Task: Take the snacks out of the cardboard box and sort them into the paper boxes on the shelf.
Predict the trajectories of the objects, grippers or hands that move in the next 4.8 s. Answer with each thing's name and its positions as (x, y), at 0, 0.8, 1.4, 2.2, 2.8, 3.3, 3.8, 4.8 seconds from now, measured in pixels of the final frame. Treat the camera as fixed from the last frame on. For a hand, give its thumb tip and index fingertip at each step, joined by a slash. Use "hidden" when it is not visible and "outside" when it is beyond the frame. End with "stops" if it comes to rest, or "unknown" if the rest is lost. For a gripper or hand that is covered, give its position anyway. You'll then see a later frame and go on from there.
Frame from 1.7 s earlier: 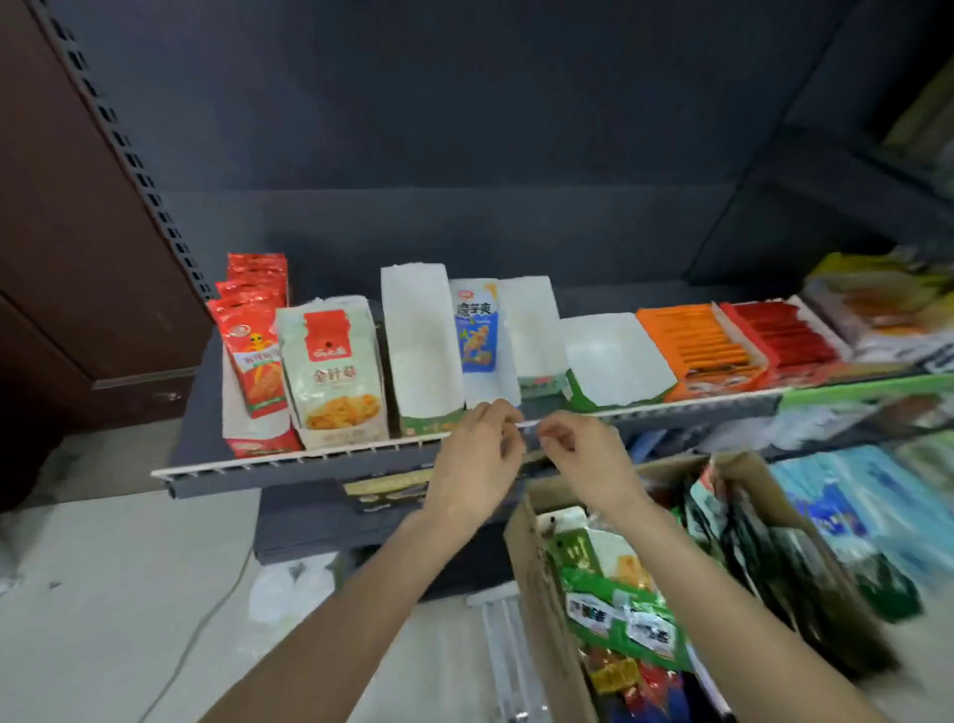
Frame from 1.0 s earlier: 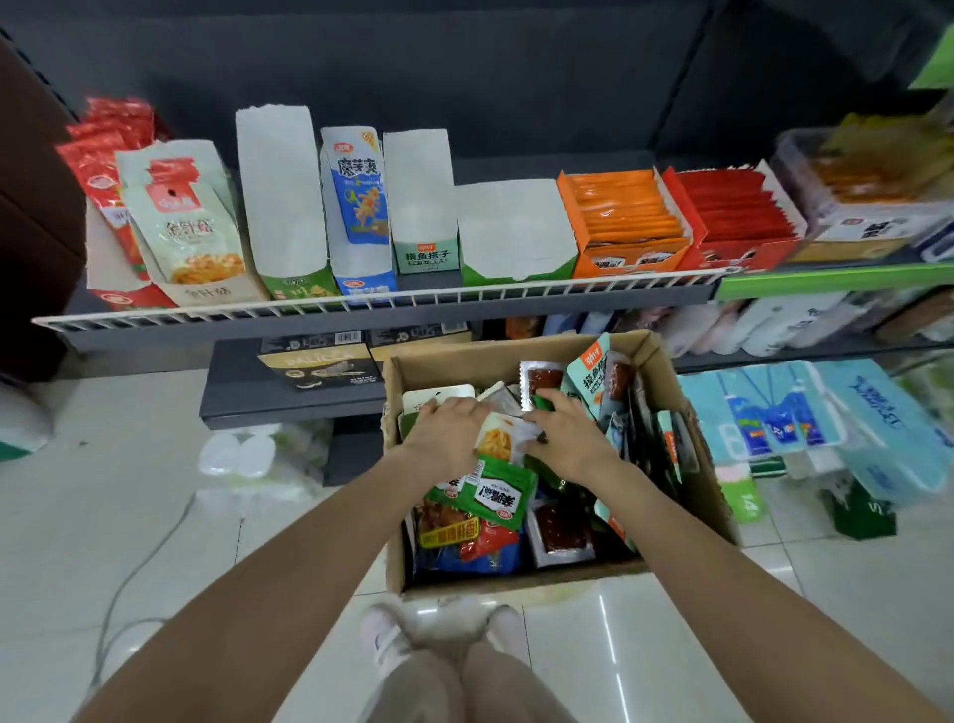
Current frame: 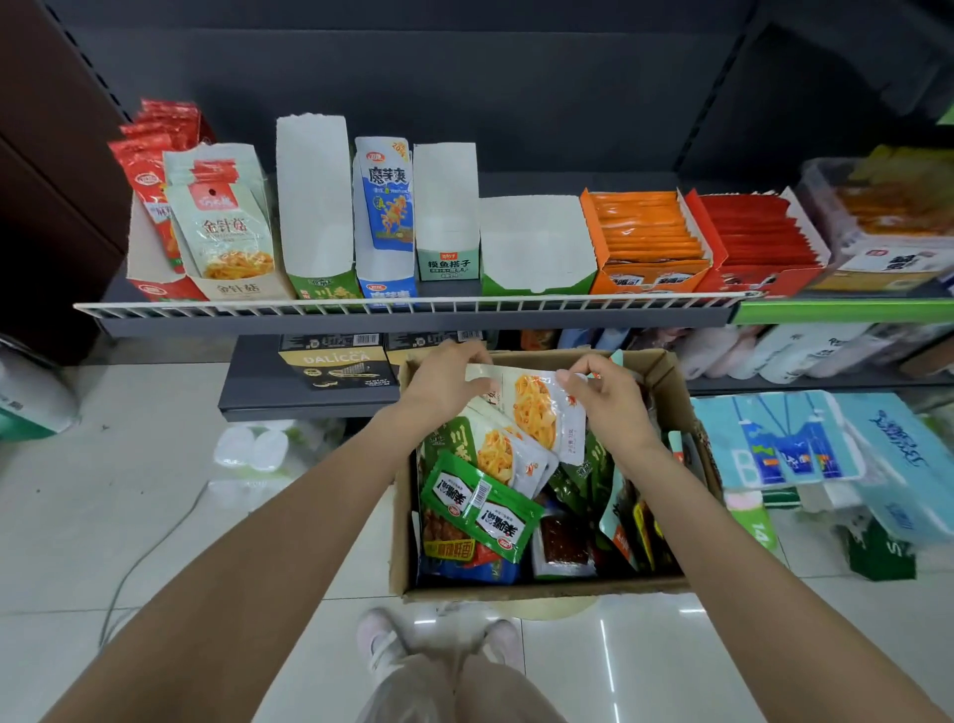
pair of pale enoki mushroom packets: (525, 420) (482, 341) (243, 165) (206, 237) (210, 245) (213, 252) stops
single pale enoki mushroom packet: hidden (504, 463) hidden hidden hidden (499, 449) (520, 428) (441, 273)
single green snack packet: (450, 443) (450, 443) (450, 443) hidden hidden hidden (484, 451) (357, 293)
left hand: (497, 380)/(490, 366) (465, 275)/(455, 275) (192, 128)/(162, 81) (160, 187)/(171, 176) (232, 232)/(243, 212) (463, 428)/(466, 405) (468, 477)/(448, 409) (344, 222)/(360, 209)
right hand: (558, 371)/(568, 390) (549, 315)/(538, 332) (254, 186)/(273, 206) (223, 201)/(235, 199) (309, 244)/(293, 233) (500, 447)/(514, 433) (542, 426)/(537, 416) (463, 263)/(449, 246)

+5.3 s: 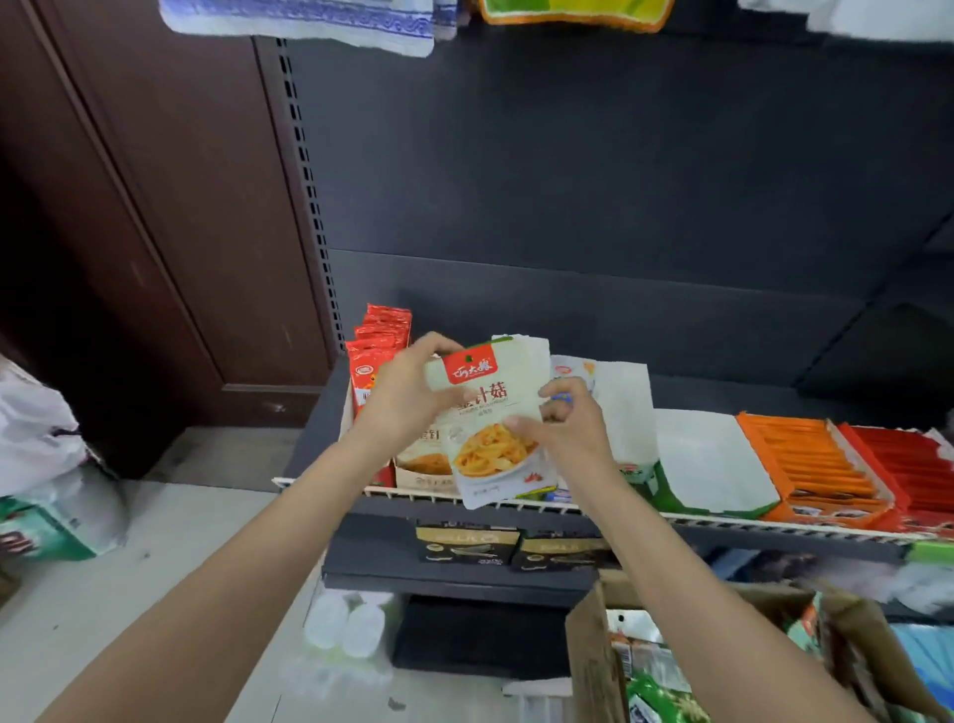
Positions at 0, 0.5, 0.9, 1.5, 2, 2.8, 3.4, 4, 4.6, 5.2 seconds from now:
single pale enoki mushroom packet: (490, 422) (450, 398) (433, 407) (442, 447) (433, 441) stops
single green snack packet: (568, 479) (506, 426) (510, 422) (524, 372) (513, 392) (513, 377) (518, 383) stops
small stack of green snack packets: (682, 684) (682, 684) (682, 684) (682, 684) (682, 684) (682, 684) (682, 684) (671, 677) (666, 684) (705, 694)
left hand: (478, 385)/(468, 357) (422, 355)/(413, 363) (410, 393)/(411, 372) (466, 409)/(464, 366) (496, 411)/(491, 331) (508, 414)/(513, 352) (653, 626)/(676, 600) (658, 711)/(656, 654) outside/(671, 673) outside/(704, 649)
right hand: (506, 420)/(533, 396) (487, 408)/(492, 405) (509, 394)/(514, 379) (537, 359)/(525, 355) (529, 374)/(524, 371) (527, 397)/(521, 388) (703, 671)/(695, 628) (749, 680)/(717, 659) outside/(719, 686) (749, 679)/(740, 664)

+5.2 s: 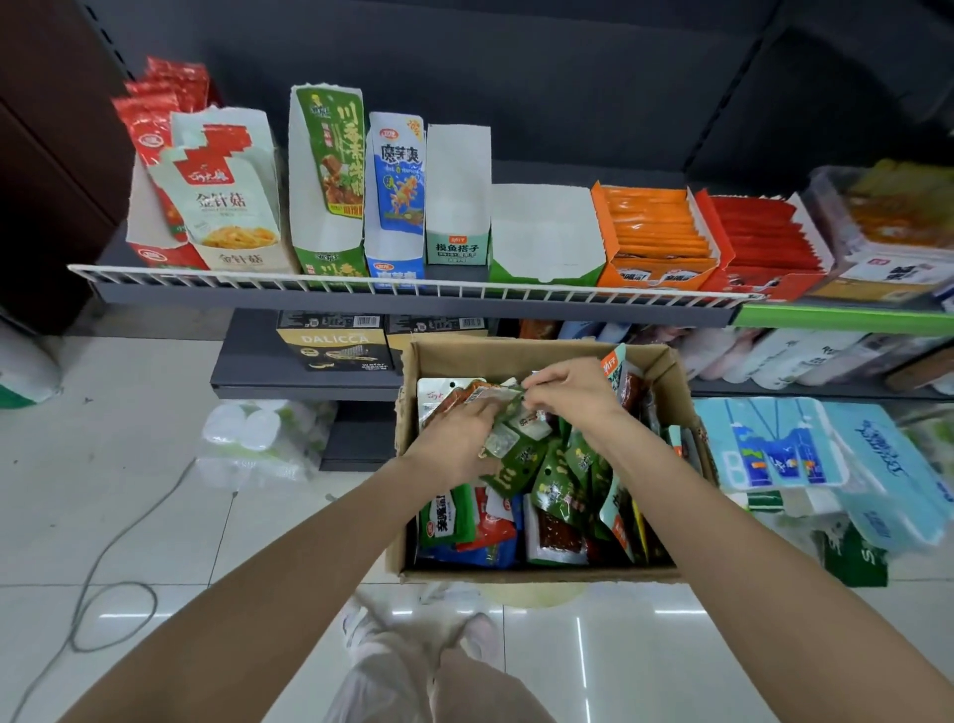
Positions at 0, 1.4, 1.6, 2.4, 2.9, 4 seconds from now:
small stack of green snack packets: (504, 429) (362, 228) (322, 161) (321, 143) (318, 138) (322, 155)
left hand: (501, 462)/(504, 394) (356, 168)/(360, 160) (298, 102)/(310, 95) (290, 82)/(279, 82) (298, 100)/(285, 93) (453, 305)/(465, 302)
right hand: (526, 407)/(518, 394) (372, 132)/(385, 128) (315, 208)/(335, 183) (336, 153)/(345, 148) (355, 157)/(360, 161) (496, 336)/(487, 348)

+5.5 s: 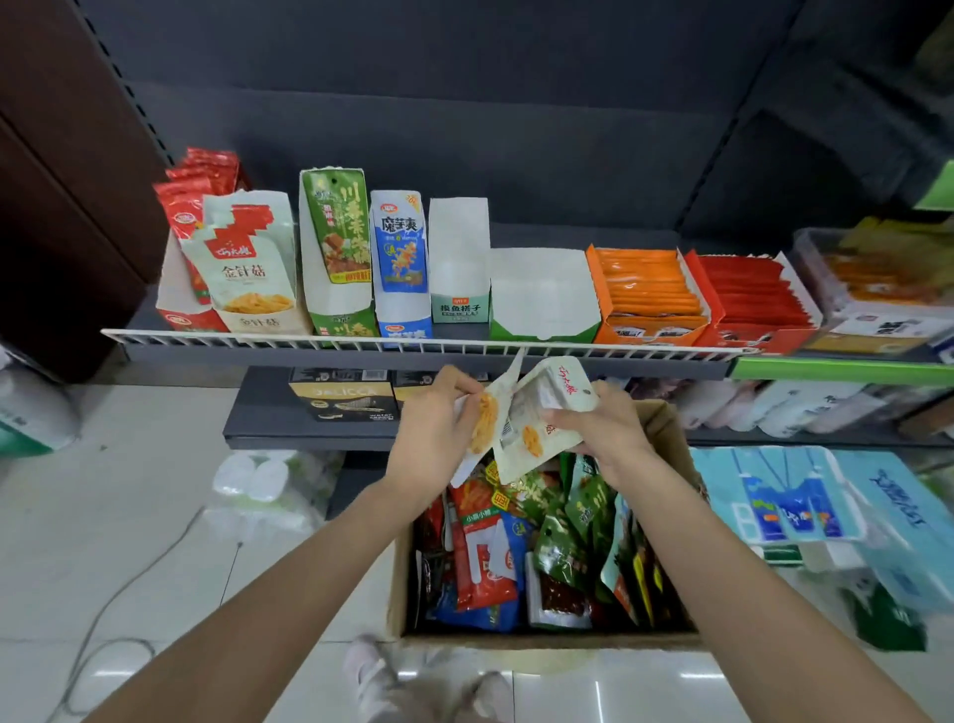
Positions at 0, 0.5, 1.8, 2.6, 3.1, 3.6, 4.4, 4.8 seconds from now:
pale enoki mushroom packets bunch: (522, 417) (469, 324) (261, 130) (246, 125) (270, 208) (247, 219) (246, 211) (246, 211)
pair of green snack packets: (529, 496) (529, 496) (529, 496) (529, 496) (529, 496) (529, 496) (529, 496) (516, 470)
left hand: (472, 389)/(475, 386) (427, 368)/(449, 334) (227, 254)/(225, 191) (233, 241)/(225, 198) (216, 254)/(233, 219) (204, 250)/(214, 202) (446, 389)/(462, 379) (484, 466)/(481, 472)
right hand: (540, 412)/(559, 396) (497, 271)/(475, 289) (251, 134)/(246, 114) (237, 133)/(234, 110) (262, 211)/(269, 200) (253, 206)/(259, 220) (495, 394)/(489, 397) (540, 488)/(537, 452)

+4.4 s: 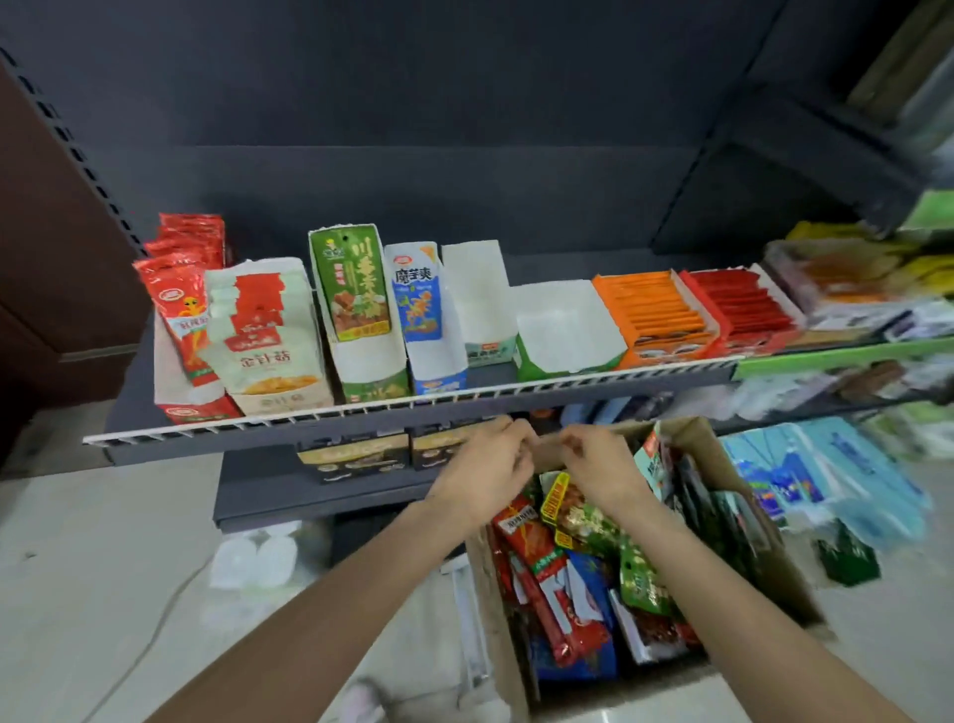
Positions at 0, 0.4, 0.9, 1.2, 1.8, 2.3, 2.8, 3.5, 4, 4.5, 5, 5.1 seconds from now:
pair of green snack packets: (578, 516) (571, 508) (576, 490) (553, 440) (472, 316) (363, 251) (357, 277) stops
pair of red spicy strip packets: (528, 538) (528, 538) (528, 538) (528, 538) (528, 538) (528, 538) (528, 538) (528, 538) (528, 538) (528, 538) (508, 509) (515, 508)
left hand: (526, 450)/(535, 436) (547, 513)/(541, 518) (548, 471)/(547, 477) (499, 422)/(497, 429) (453, 336)/(394, 258) (362, 262)/(347, 235) (319, 235)/(318, 223) (326, 233)/(335, 216) (495, 403)/(504, 394) (543, 542)/(525, 536) (517, 526)/(486, 500) (515, 519)/(483, 494)
right hand: (563, 444)/(553, 446) (612, 526)/(595, 489) (610, 499)/(600, 466) (609, 455)/(602, 443) (485, 312)/(486, 273) (368, 225)/(369, 216) (371, 258)/(374, 255) (371, 248)/(361, 233) (537, 429)/(526, 427) (575, 531)/(552, 492) (553, 519)/(543, 510) (543, 522)/(537, 517)

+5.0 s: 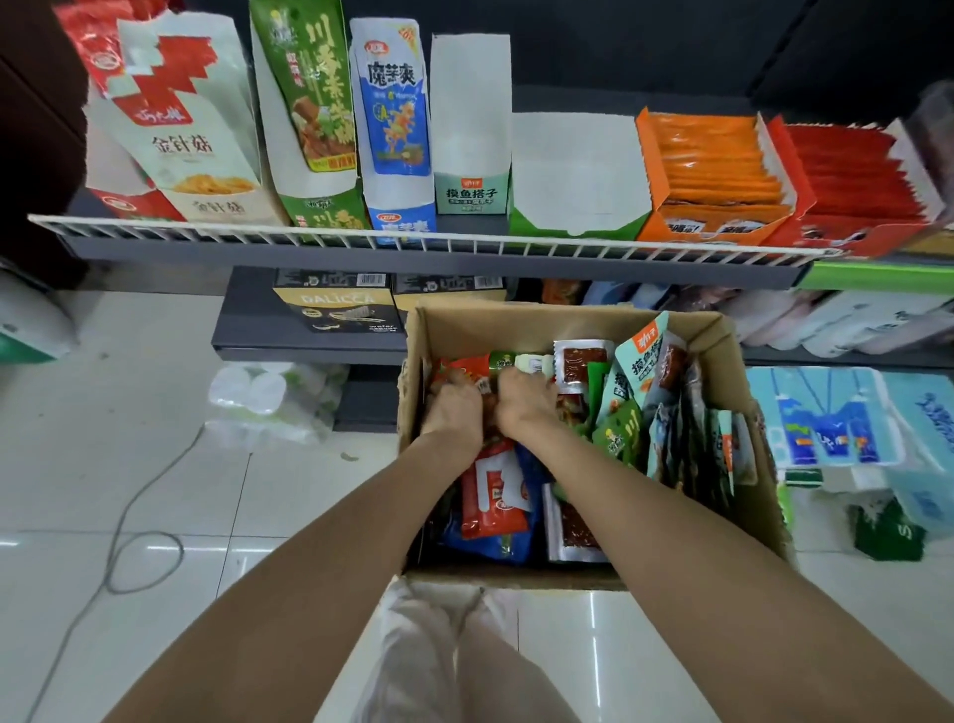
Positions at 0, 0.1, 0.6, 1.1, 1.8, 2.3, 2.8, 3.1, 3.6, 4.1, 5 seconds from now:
pair of red spicy strip packets: (467, 382) (473, 381) (512, 371) (507, 275) (273, 38) outside outside outside (50, 32) (69, 58) outside
left hand: (459, 395)/(433, 363) (458, 388)/(431, 355) (455, 358)/(447, 345) (429, 242)/(445, 258) (170, 4)/(164, 70) outside outside outside (19, 7)/outside (66, 47)/(68, 12) (84, 59)/(101, 43)
right hand: (508, 399)/(503, 389) (495, 400)/(493, 395) (519, 381)/(523, 368) (514, 288)/(522, 234) outside outside outside (20, 13)/outside (62, 38)/(92, 15) (89, 34)/outside (161, 60)/(151, 54)

